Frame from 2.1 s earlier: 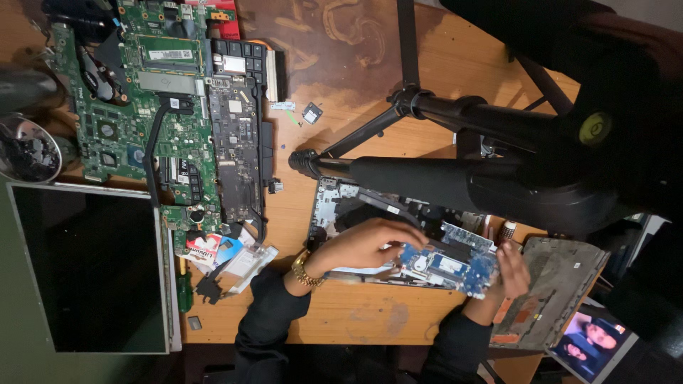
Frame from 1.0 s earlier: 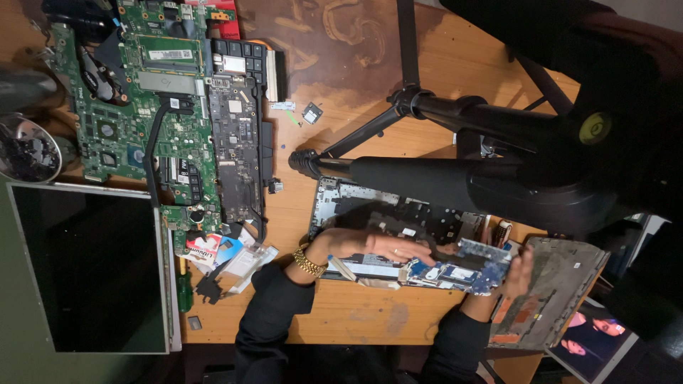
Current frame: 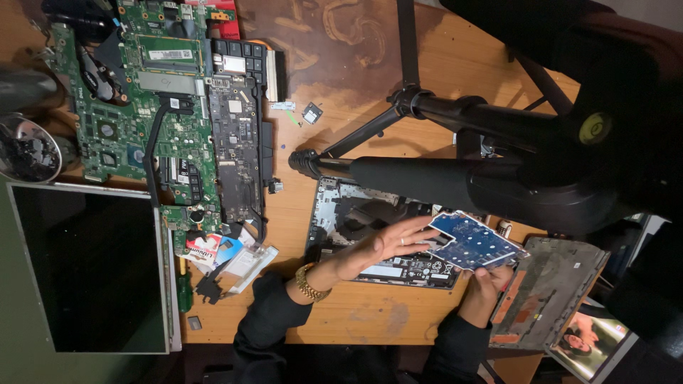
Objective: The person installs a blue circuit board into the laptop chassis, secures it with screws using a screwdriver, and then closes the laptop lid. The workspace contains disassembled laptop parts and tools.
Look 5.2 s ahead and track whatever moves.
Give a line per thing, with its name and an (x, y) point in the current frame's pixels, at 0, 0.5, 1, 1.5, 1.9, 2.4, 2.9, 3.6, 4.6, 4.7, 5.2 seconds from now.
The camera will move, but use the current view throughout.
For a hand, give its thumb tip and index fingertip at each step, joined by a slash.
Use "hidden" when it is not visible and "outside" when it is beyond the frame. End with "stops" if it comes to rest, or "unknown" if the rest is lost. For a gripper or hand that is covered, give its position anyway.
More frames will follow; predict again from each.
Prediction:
blue circuit board: (470, 241) (473, 247) (461, 239) (436, 249) (440, 243) (443, 242) (440, 246) (446, 238) (423, 252) (424, 253) (432, 245)
left hand: (377, 239)/(427, 218) (379, 249)/(425, 217) (413, 283)/(415, 222) (450, 288)/(453, 272) (453, 285)/(451, 276) (447, 298)/(438, 295) (432, 301)/(430, 286) (431, 302)/(425, 287) (438, 289)/(433, 277) (435, 291)/(435, 277) (432, 299)/(442, 281)
right hand: (482, 265)/(473, 263) (483, 271)/(479, 258) (485, 269)/(475, 268) (465, 282)/(450, 276) (469, 278)/(453, 279) (462, 275)/(462, 269) (466, 271)/(456, 285) (469, 274)/(460, 265) (458, 275)/(447, 268) (456, 282)/(446, 278) (463, 273)/(451, 276)

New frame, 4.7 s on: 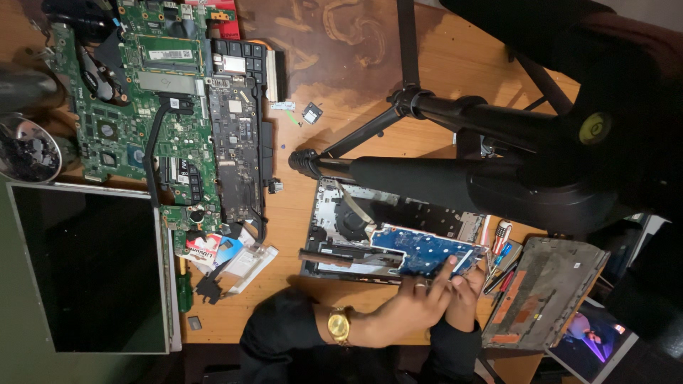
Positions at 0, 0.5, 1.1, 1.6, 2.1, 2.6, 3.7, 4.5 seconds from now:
blue circuit board: (424, 253) (431, 245) (440, 254) (427, 276) (429, 251) (429, 247) (429, 245) (441, 267)
left hand: (434, 291)/(435, 277) (431, 299)/(442, 281) (419, 318)/(421, 294) (390, 267)/(409, 259) (394, 262)/(406, 255) (389, 259)/(400, 257) (384, 256)/(397, 264) (392, 274)/(405, 242)
right hand: (456, 282)/(446, 278) (462, 273)/(451, 276) (465, 280)/(459, 276) (457, 273)/(469, 268) (474, 274)/(476, 273) (450, 264)/(483, 247) (510, 300)/(477, 284) (486, 271)/(481, 264)

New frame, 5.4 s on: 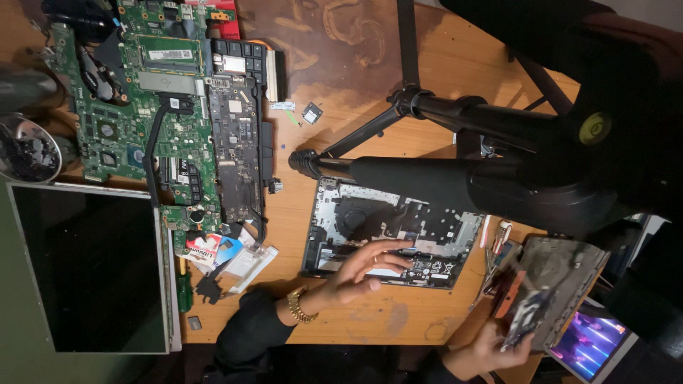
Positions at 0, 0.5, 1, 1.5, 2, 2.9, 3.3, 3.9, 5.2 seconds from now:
blue circuit board: (530, 304) (504, 285) (505, 285) (504, 279) stops
left hand: (380, 282)/(399, 242) (356, 266)/(356, 254) (345, 250)/(341, 236) (356, 247)/(360, 213) (350, 246)/(348, 206) (323, 216)/(321, 190) (313, 214)/(302, 182) (314, 215)/(304, 184) (320, 217)/(323, 198)
right hand: (496, 318)/(525, 331) (483, 315)/(513, 315) (505, 331)/(528, 309) (481, 331)/(494, 326) (354, 251)/(365, 223) (357, 258)/(359, 239) (357, 246)/(356, 229) (350, 246)/(364, 222) (358, 256)/(361, 242)

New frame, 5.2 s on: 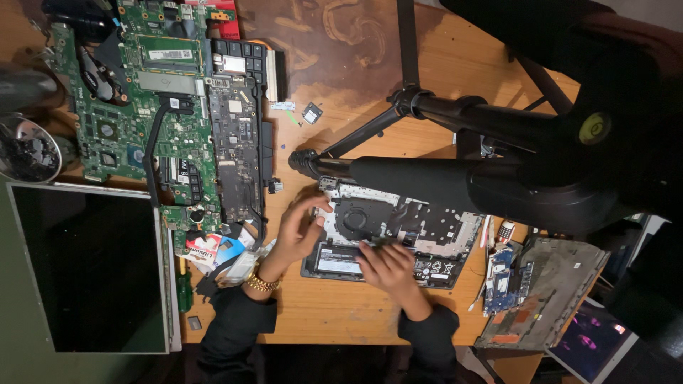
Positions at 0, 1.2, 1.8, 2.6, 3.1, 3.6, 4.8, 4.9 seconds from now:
blue circuit board: (506, 279) (526, 285) (465, 272) (433, 235) (439, 233) (439, 232) (434, 228) (434, 228)
left hand: (322, 218)/(325, 198) (320, 215)/(323, 201) (339, 225)/(340, 211) (342, 264)/(342, 203) (345, 248)/(342, 201) (348, 238)/(341, 197) (352, 240)/(346, 201) (352, 241)/(343, 206)
right hand: (359, 256)/(362, 242) (517, 294)/(532, 283) (493, 302)/(490, 288) (432, 256)/(425, 249) (437, 250)/(431, 247) (434, 247)/(427, 243) (441, 255)/(449, 248) (428, 256)/(441, 249)

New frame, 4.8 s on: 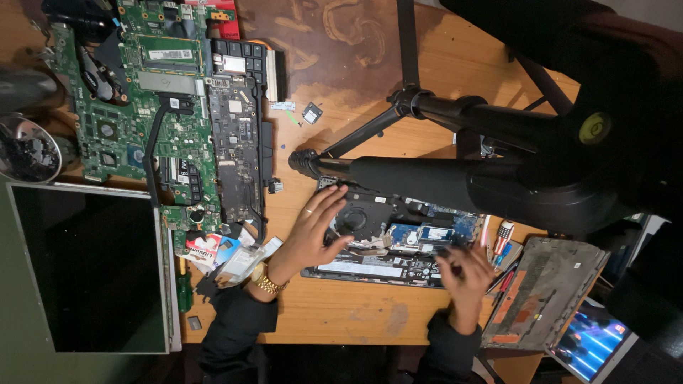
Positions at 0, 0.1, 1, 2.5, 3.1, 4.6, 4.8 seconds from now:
left hand: (351, 239)/(344, 201) (351, 240)/(341, 205) (409, 301)/(407, 268) (396, 250)/(407, 235) (395, 252)/(405, 236) (400, 264)/(396, 257) (401, 258)/(393, 257)
right hand: (440, 254)/(448, 248) (427, 256)/(439, 248) (421, 266)/(426, 261) (417, 260)/(418, 258) (427, 259)/(433, 254) (496, 256)/(500, 262) (492, 245)/(506, 248)

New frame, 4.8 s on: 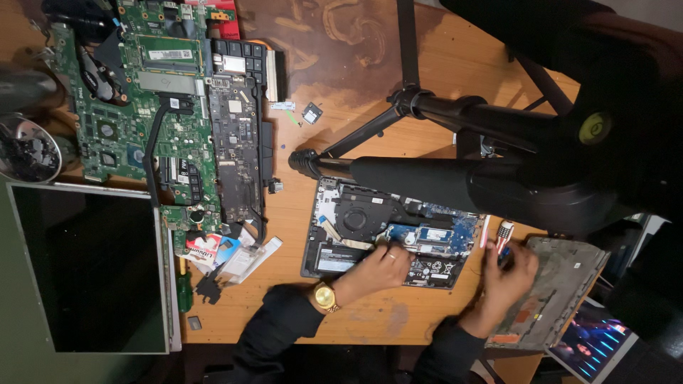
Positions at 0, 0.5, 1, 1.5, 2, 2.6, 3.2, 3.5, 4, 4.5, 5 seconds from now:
red and silver screwdriver: (502, 240) (555, 323) (517, 297) (493, 294) (478, 283) (549, 339) (499, 267) (499, 266) hidden hidden hidden
left hand: (402, 258)/(393, 257) (406, 267)/(397, 254) (405, 281)/(406, 266) (406, 282)/(396, 272) (402, 281)/(393, 275) (403, 272)/(407, 243) (429, 256)/(440, 236) (448, 244)/(461, 216) (449, 246)/(461, 217) (450, 247)/(461, 217) (457, 230)/(468, 214)
right hand: (493, 245)/(506, 249) (546, 316)/(569, 313) (510, 300)/(532, 294) (496, 298)/(506, 290) (487, 287)/(490, 279) (553, 342)/(552, 328) (491, 265)/(507, 261) (491, 263)/(506, 261) (484, 235)/(485, 230) (485, 216)/(483, 212) (484, 212)/(488, 216)

